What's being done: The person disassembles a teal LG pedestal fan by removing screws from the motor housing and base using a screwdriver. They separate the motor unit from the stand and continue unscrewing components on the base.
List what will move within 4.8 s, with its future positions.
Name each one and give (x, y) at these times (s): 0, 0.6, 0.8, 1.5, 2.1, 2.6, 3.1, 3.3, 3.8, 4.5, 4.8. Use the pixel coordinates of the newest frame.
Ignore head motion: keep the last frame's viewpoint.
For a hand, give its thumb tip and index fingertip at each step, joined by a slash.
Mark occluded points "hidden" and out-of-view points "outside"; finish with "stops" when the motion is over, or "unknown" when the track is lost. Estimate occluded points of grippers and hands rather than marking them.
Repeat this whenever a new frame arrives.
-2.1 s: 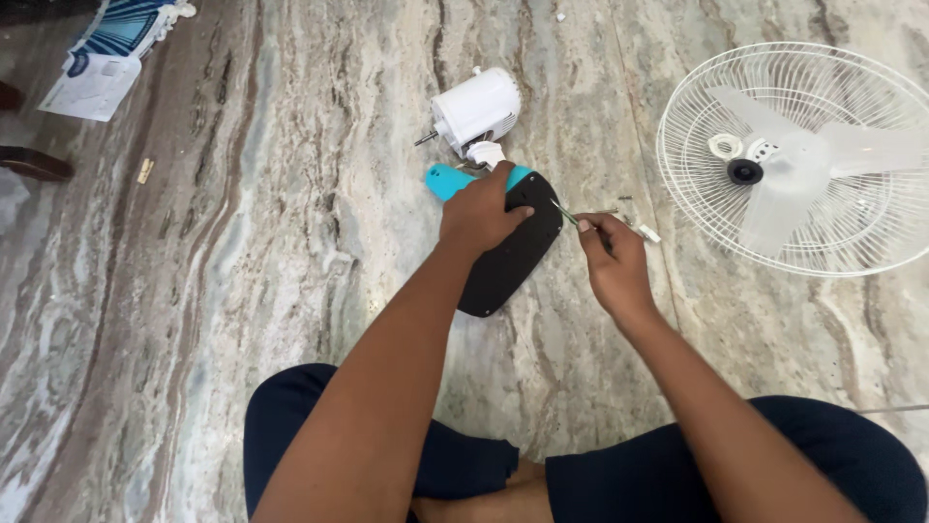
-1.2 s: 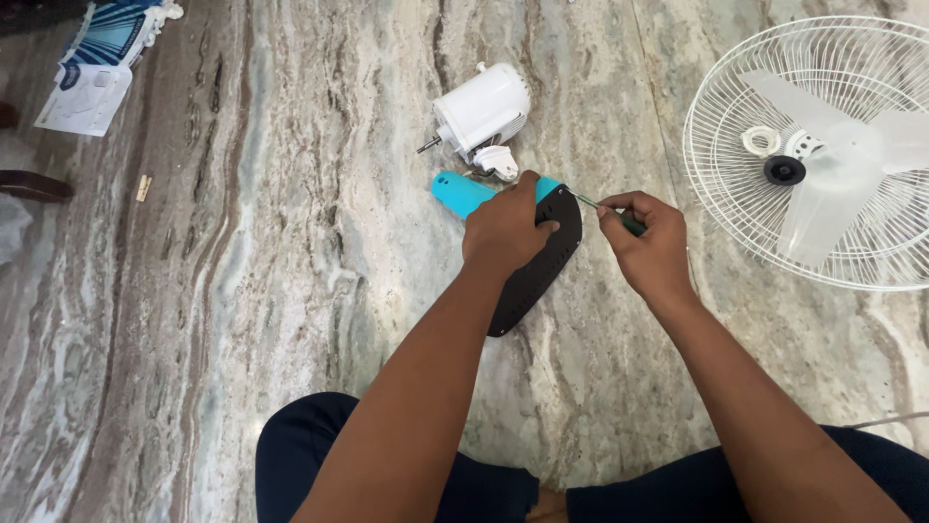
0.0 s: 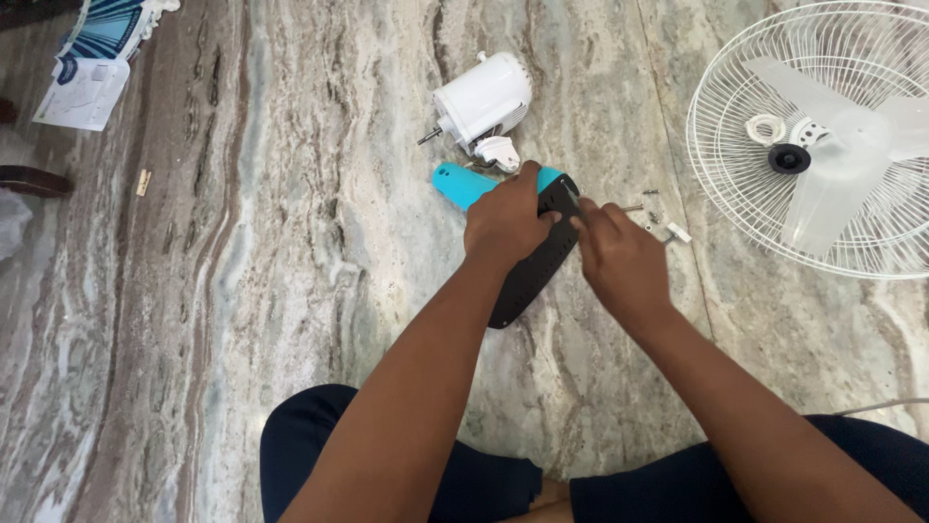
right hand: (576, 221)/(582, 201) (601, 201)/(582, 209) (596, 212)/(590, 201) (593, 202)/(580, 209) (581, 209)/(580, 199) (596, 203)/(583, 214) (595, 212)/(589, 200) (593, 210)/(588, 197) stops

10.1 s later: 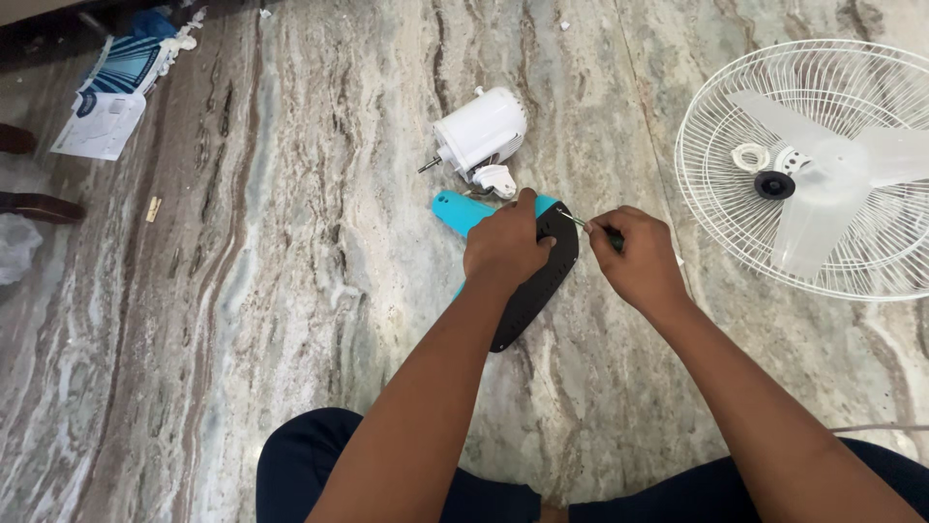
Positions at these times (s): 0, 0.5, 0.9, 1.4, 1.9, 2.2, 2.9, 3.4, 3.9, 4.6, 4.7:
teal fan base with black bottom plate: (525, 273) (523, 275) (524, 274) (526, 275) (524, 274) (522, 274) (528, 275) (527, 273) (526, 275) (497, 273) (489, 275)
green-handled screwdriver: (592, 228) (592, 229) (591, 231) (613, 215) (589, 210) (582, 209) (681, 228) (671, 241) (674, 239) (607, 216) (601, 220)
left hand: (551, 245)/(527, 211) (549, 246)/(525, 211) (550, 246)/(525, 212) (549, 247)/(526, 210) (551, 248)/(528, 213) (549, 249)/(527, 214) (552, 245)/(527, 209) (553, 244)/(528, 208) (551, 245)/(527, 209) (486, 250)/(455, 213) (466, 260)/(435, 227)
right hand: (590, 228)/(590, 226) (582, 229)/(589, 226) (584, 236)/(582, 225) (573, 225)/(587, 219) (558, 221)/(569, 212) (561, 218)/(569, 212) (669, 252)/(670, 244) (662, 265)/(666, 259) (674, 266)/(675, 258) (624, 221)/(604, 210) (608, 219)/(590, 205)

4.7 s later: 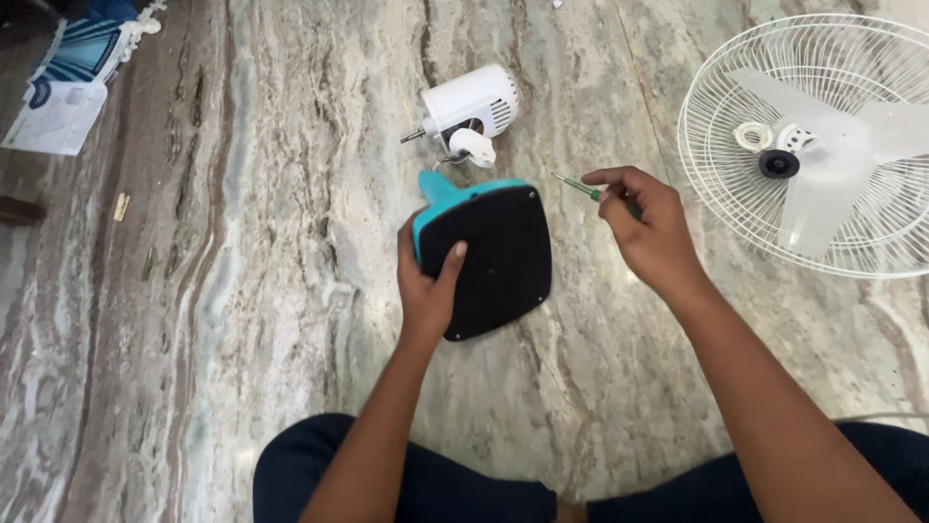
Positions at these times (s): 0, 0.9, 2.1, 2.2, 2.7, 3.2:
teal fan base with black bottom plate: (485, 257) (483, 229) (486, 231) stops
green-handled screwdriver: (598, 196) (576, 191) (563, 181) (561, 182) (572, 194) (570, 190)
small silver screw: (531, 193) (520, 162) (523, 161) (523, 161) (531, 168) (531, 167)
right hand: (605, 196)/(587, 182) (565, 187)/(558, 178) (566, 193)/(555, 174) (569, 193)/(551, 179) (570, 193)/(564, 199) (564, 197)/(565, 186)

